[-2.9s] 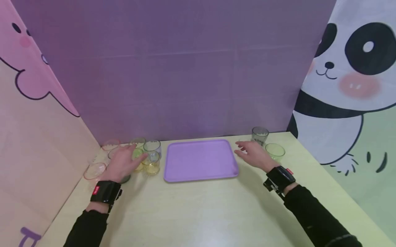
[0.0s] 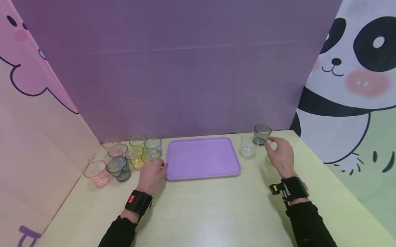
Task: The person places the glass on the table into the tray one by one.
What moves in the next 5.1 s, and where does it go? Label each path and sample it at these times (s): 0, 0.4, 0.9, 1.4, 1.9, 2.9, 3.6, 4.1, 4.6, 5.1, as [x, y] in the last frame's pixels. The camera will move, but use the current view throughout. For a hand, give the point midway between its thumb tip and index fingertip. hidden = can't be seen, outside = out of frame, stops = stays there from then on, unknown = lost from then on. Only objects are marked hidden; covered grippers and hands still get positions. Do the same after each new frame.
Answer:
light green glass: hidden [275, 153] [274, 153] [272, 147] [254, 141] [223, 139] stops
right hand: [268, 141] [278, 145] [278, 147] [272, 138] [252, 134] [222, 132] [224, 133] stops

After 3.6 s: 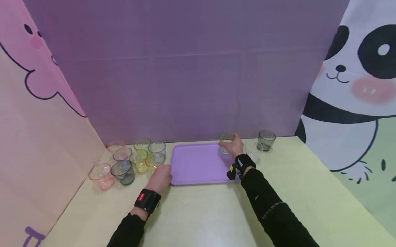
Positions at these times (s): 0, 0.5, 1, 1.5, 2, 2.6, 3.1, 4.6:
right hand: [228, 138] [229, 137] [230, 137] [230, 138] [231, 134] [239, 130] [248, 136] [255, 146]

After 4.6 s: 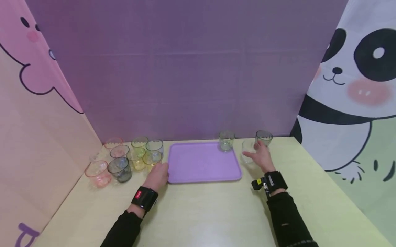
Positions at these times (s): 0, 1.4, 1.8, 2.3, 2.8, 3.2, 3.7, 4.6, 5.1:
clear colorless glass: [249, 152] [237, 151] [229, 153] stops
right hand: [252, 146] [234, 144] [229, 147] [228, 149] [228, 148] [229, 148] [229, 148] [240, 141] [259, 138]

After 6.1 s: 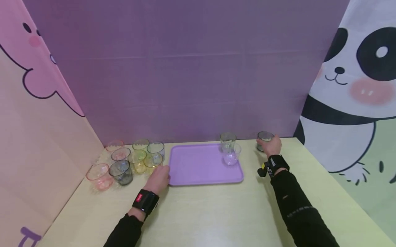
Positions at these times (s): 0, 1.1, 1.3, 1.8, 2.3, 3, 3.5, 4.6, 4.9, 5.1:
dark gray glass: [264, 141] [262, 139] [260, 140] [258, 143] [250, 150] [244, 157] [238, 162] [235, 167] stops
right hand: [268, 136] [265, 134] [262, 133] [257, 136] [248, 144] [241, 152] [237, 159] [235, 165] [237, 165] [241, 166]

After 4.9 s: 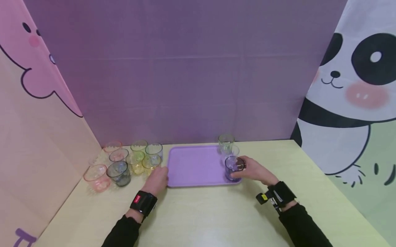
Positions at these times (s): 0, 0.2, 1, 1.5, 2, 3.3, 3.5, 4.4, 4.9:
amber yellow glass: [152, 164] [152, 164] [152, 164] [152, 164] hidden [155, 168] [158, 163] [188, 153] [197, 148]
left hand: [168, 177] [168, 176] [168, 177] [167, 173] [162, 160] [157, 162] [161, 158] [192, 148] [201, 142]
right hand: [236, 166] [239, 167] [246, 168] [242, 171] stops

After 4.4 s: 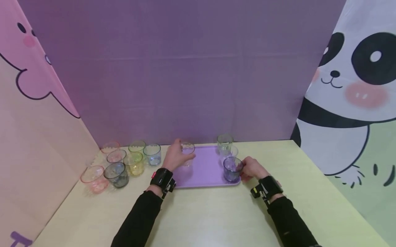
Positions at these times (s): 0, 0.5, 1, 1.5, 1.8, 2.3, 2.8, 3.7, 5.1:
amber yellow glass: [186, 154] [195, 149] [204, 147] [206, 146] stops
left hand: [190, 148] [200, 143] [208, 143] [208, 142] [210, 143] [210, 144] [211, 143] [209, 142] [188, 145]

